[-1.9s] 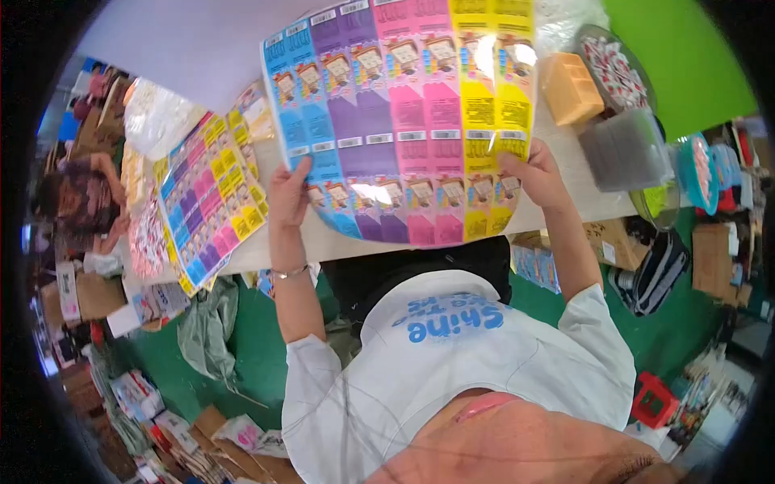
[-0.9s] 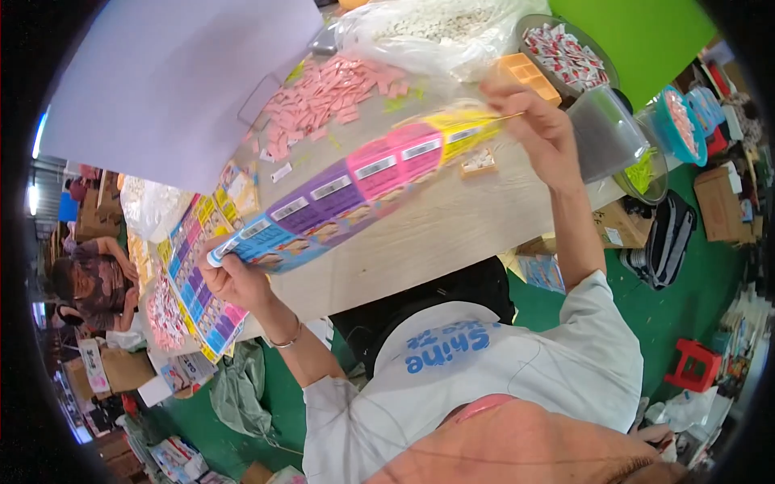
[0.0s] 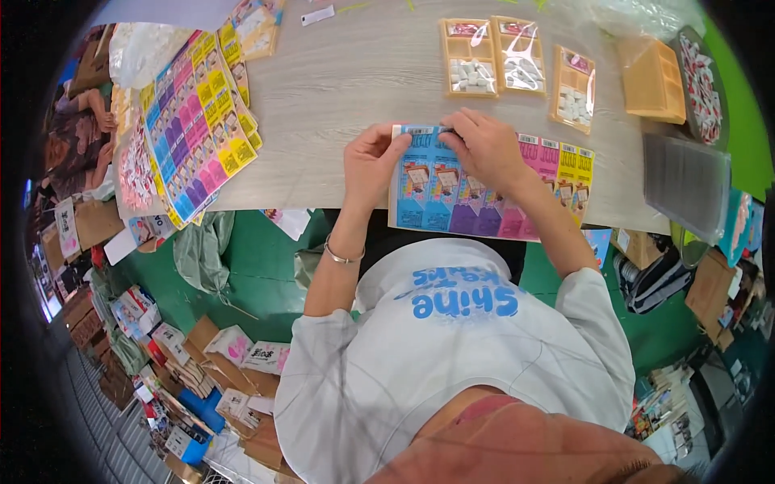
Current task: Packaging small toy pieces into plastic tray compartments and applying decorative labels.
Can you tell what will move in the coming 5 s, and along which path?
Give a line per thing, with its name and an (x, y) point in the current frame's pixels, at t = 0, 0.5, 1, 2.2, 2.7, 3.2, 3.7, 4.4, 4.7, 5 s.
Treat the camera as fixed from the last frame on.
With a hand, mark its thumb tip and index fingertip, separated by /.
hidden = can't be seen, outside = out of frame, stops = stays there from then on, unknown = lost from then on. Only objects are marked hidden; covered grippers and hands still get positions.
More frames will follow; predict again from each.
multicolored label sheet: (490, 185) (493, 180) (491, 179) (477, 172) stops
wrapped filled orange tray: (469, 57) (469, 57) (469, 57) (461, 47) (431, 62) (431, 62) (431, 61) (446, 79) (428, 98) (446, 119)
blue label strip: (413, 181) (413, 175) (412, 176) (493, 159) (427, 39) (434, 52) (429, 51) (452, 82) (444, 101) (445, 120)
blue label strip: (442, 184) (441, 181) (438, 182) (425, 173) stops
purple label strip: (469, 194) (466, 192) (464, 192) (448, 169) stops
left hand: (402, 131)/(399, 126) (404, 117)/(407, 115) (401, 113)/(408, 114) (499, 78)/(491, 33) (407, 39)/(403, 52) (412, 53)/(401, 64) (421, 50)/(407, 52) (417, 91)/(400, 80) (421, 105)/(428, 87) (430, 119)/(441, 100)
right hand: (441, 139)/(445, 123) (423, 125)/(420, 113) (421, 129)/(411, 113) (552, 166)/(569, 106) (467, 36)/(479, 15) (462, 47)/(480, 22) (456, 50)/(477, 24) (466, 90)/(468, 78) (463, 107)/(458, 91) (459, 102)/(454, 89)

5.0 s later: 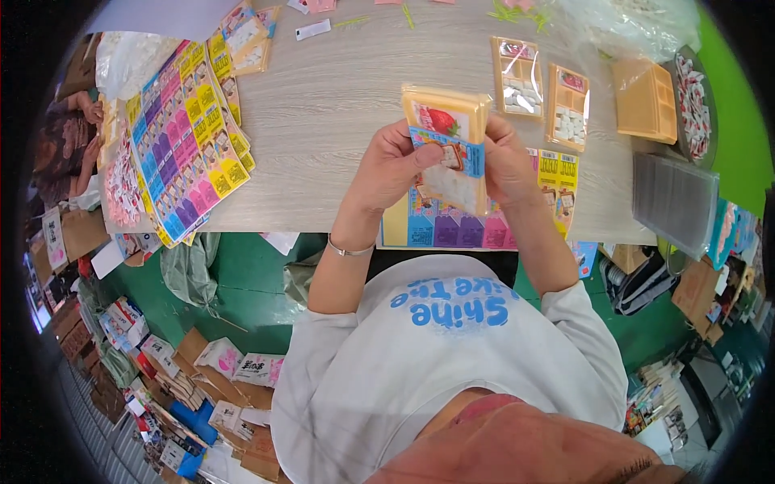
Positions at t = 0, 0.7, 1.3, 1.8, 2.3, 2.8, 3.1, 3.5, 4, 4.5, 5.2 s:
wrapped filled orange tray: (448, 150) (236, 29) (242, 27) (248, 24) (248, 24) (248, 24) (248, 24) (248, 24) (248, 24) (248, 24) hidden
wrapped filled orange tray: (518, 77) (518, 77) (518, 77) (518, 77) (495, 59) (476, 91) (479, 92) (479, 86) (478, 114) (465, 141) (246, 16)
blue label strip: (448, 152) (231, 18) hidden hidden hidden hidden hidden hidden hidden hidden hidden
blue label strip: (421, 224) (421, 224) (417, 196) (462, 253) (550, 95) (494, 78) (496, 79) (491, 73) (498, 119) (474, 148) (239, 11)
left hand: (434, 151)/(445, 131) (217, 12)/(214, 15) (404, 145)/(399, 144) (400, 144)/(389, 140) (518, 106)/(513, 56) (467, 74)/(455, 84) (468, 79)/(443, 84) (468, 72)/(446, 63) (448, 114)/(430, 91) (449, 132)/(460, 114) (244, 9)/(245, 21)
right hand: (463, 135)/(458, 120) (436, 159)/(430, 141) (425, 153)/(417, 136) (508, 271)/(513, 262) (578, 106)/(593, 87) (511, 86)/(531, 68) (502, 84)/(531, 70) (512, 83)/(541, 67) (492, 124)/(499, 108) (514, 130)/(502, 118) (566, 115)/(572, 95)

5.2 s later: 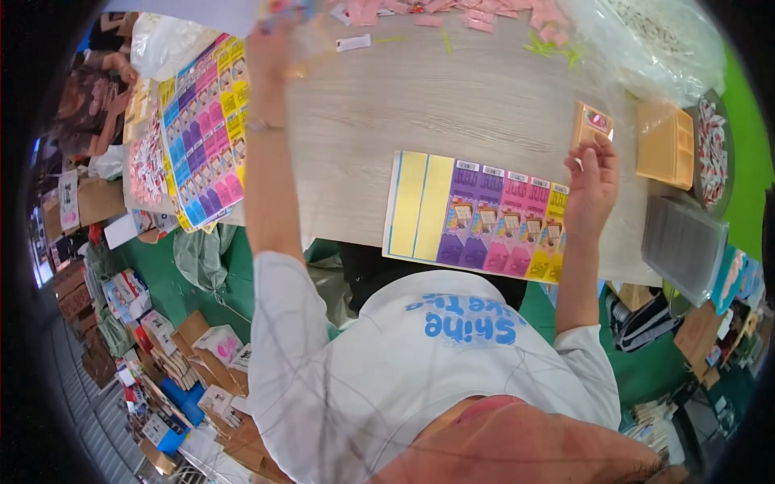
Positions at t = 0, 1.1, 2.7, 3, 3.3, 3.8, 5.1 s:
wrapped filled orange tray: (592, 133) (482, 110) (482, 110) (482, 110) (482, 110) (484, 100) (490, 188)
purple label strip: (459, 214) (451, 221) (489, 99) (488, 98) (489, 100) (485, 94) (490, 192)
left hand: (289, 12)/(289, 23) (449, 159)/(449, 152) (477, 100)/(464, 84) (472, 93)/(458, 99) (470, 98)/(454, 103) (474, 95)/(456, 83) (470, 179)/(486, 162)
right hand: (587, 153)/(595, 134) (466, 179)/(464, 158) (524, 100)/(533, 96) (519, 98)/(530, 96) (514, 97)/(530, 97) (519, 102)/(546, 93) (508, 179)/(498, 167)

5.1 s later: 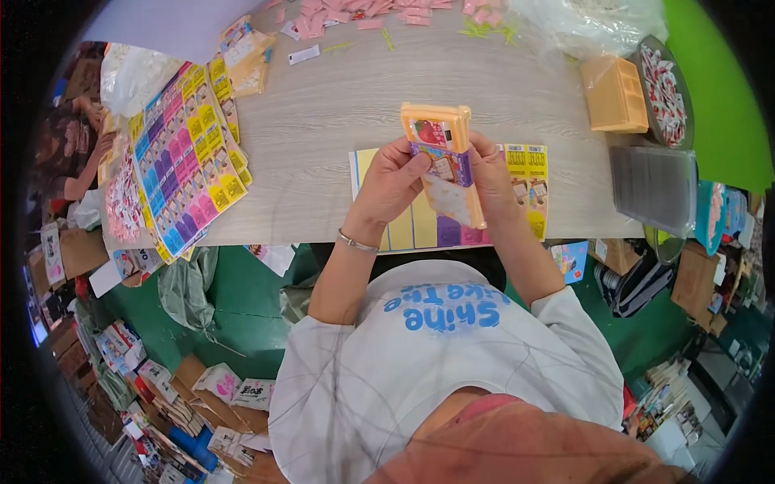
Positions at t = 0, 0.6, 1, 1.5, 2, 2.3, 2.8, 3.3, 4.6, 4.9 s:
wrapped filled orange tray: (444, 163) (428, 130) (221, 48) (237, 46) stops
purple label strip: (442, 163) (427, 129) (219, 45) hidden hidden hidden hidden hidden hidden hidden
orange compartment tray: hidden hidden hidden hidden hidden hidden (629, 96) (628, 92) (356, 114) (365, 99)
orange compartment tray: hidden hidden hidden hidden hidden hidden hidden hidden (624, 98) (442, 84)
left hand: (423, 158)/(436, 140) (412, 126)/(416, 111) (230, 34)/(219, 44) (323, 38)/(338, 22) (311, 85)/(328, 77) (416, 166)/(418, 127) (277, 278)/(281, 194) (375, 159)/(392, 159) (360, 115)/(349, 82) (378, 105)/(364, 68)
right hand: (460, 151)/(448, 142) (446, 142)/(436, 130) (484, 126)/(481, 102) (313, 328)/(280, 321) outside/(327, 483) (548, 134)/(546, 121) (619, 95)/(624, 103) (614, 95)/(620, 101) (631, 105)/(635, 113) (452, 105)/(467, 108)

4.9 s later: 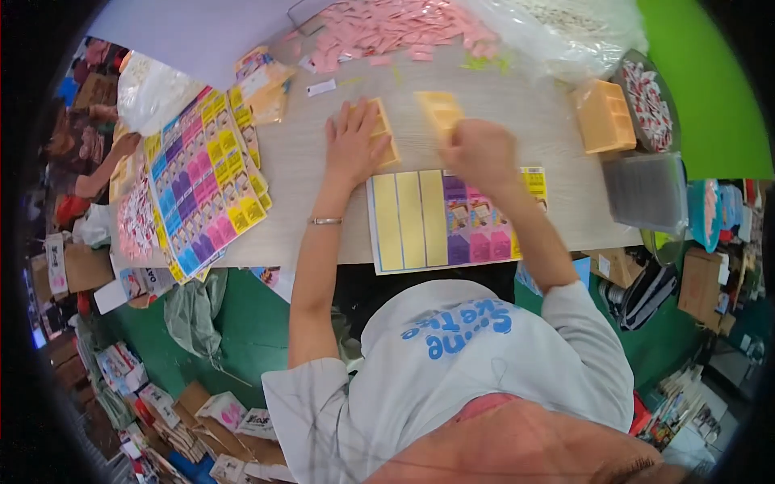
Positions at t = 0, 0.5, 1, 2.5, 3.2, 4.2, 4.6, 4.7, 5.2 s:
orange compartment tray: (373, 133) (366, 124) (364, 123) (344, 120) stops
orange compartment tray: (442, 116) (410, 117) (400, 123) (395, 119) stops
orange compartment tray: hidden hidden (604, 104) (440, 119) (442, 119) (423, 105) stops
orange compartment tray: hidden hidden hidden hidden (609, 105) (470, 112) (460, 107) stops
orange compartment tray: hidden hidden hidden hidden hidden (610, 105) (607, 106) (606, 105) (498, 111)
left hand: (385, 138)/(371, 104) (390, 139)/(386, 103) (392, 147)/(389, 111) (424, 143)/(412, 99) (439, 143)/(441, 111) (472, 140)/(467, 106) (463, 139)/(462, 107) (463, 138)/(462, 107) (452, 136)/(449, 103)
right hand: (453, 135)/(465, 137) (406, 137)/(408, 105) (589, 104)/(605, 90) (482, 106)/(486, 105) (603, 115)/(609, 123) (595, 110)/(602, 114) (600, 115)/(606, 122) (600, 115)/(606, 123) (498, 126)/(504, 133)

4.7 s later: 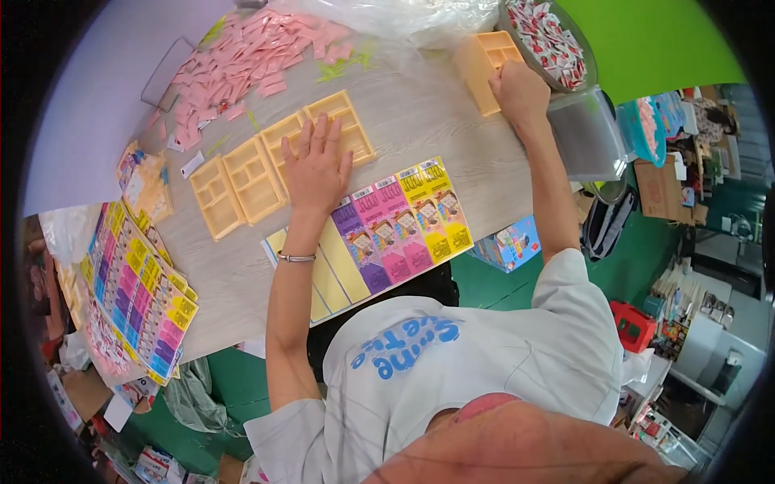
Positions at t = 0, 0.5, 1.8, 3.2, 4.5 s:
orange compartment tray: (500, 58) (372, 112) (365, 117) stops
handful of small white pieces: hidden hidden hidden (389, 113) (424, 101)
left hand: (348, 153)/(336, 120) (335, 155)/(320, 122) (370, 148)/(350, 112) (387, 157)/(360, 119) (386, 157)/(377, 123)
right hand: (496, 71)/(506, 77) (377, 128)/(388, 132) outside (392, 93)/(381, 93) (423, 79)/(413, 79)

